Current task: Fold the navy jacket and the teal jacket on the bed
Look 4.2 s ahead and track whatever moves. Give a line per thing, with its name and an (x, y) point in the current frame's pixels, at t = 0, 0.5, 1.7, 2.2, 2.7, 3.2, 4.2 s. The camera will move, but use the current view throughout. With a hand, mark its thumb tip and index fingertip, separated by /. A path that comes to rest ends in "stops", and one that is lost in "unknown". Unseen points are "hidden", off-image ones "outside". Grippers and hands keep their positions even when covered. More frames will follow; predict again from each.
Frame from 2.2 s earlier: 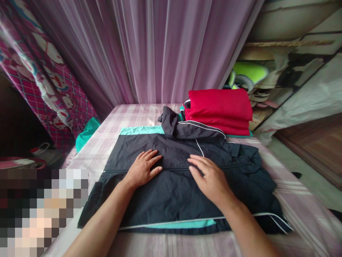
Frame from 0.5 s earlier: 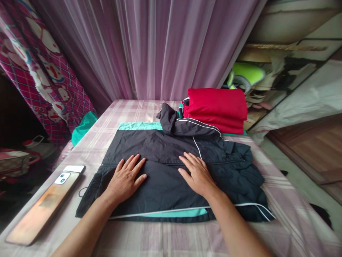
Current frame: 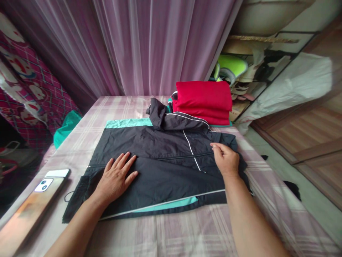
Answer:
left hand: (137, 172)/(136, 156) (137, 171)/(137, 156) (144, 176)/(145, 161) (144, 176)/(145, 160) unknown
right hand: (215, 145)/(209, 145) (163, 167)/(160, 158) (172, 162)/(170, 153) (178, 157)/(178, 152) (182, 156)/(182, 153) stops

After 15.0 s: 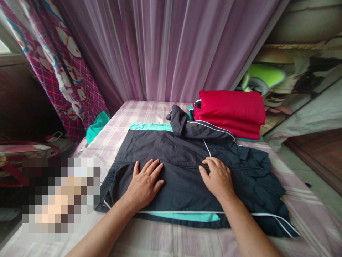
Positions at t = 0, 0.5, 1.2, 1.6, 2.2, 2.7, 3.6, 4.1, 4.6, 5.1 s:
navy jacket with teal panels and white piping: (184, 172) (184, 172) (184, 172) (184, 172) (184, 172) (184, 172) (186, 175) (187, 174) (186, 187) (185, 194)
left hand: (162, 180)/(164, 165) (162, 180)/(164, 165) (162, 180)/(164, 164) (162, 180)/(164, 164) (162, 177)/(163, 162) (179, 208)/(175, 186) (121, 207)/(128, 193) (111, 205)/(126, 194) (101, 228)/(117, 212) (117, 221)/(122, 206)
right hand: (203, 166)/(202, 164) (203, 166)/(202, 164) (203, 166)/(202, 164) (203, 165)/(202, 163) (199, 194)/(200, 176) (239, 202)/(237, 185) (258, 215)/(246, 205) (261, 215)/(244, 204) (266, 234)/(246, 225) (252, 223)/(238, 207)

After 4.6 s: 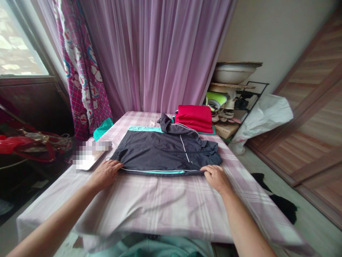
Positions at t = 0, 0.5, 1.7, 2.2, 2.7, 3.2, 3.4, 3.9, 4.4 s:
left hand: (117, 171)/(125, 168) (129, 161)/(129, 162) (143, 161)/(142, 156) stops
right hand: (207, 171)/(200, 172) (197, 161)/(193, 159) (199, 167)/(198, 162) stops

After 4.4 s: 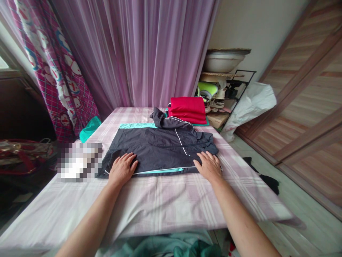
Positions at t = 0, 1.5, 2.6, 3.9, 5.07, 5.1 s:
right hand: (196, 159)/(197, 154) (196, 160)/(197, 155) (191, 153)/(189, 146) (177, 142)/(174, 142) (180, 141)/(177, 139) (180, 141)/(177, 139)

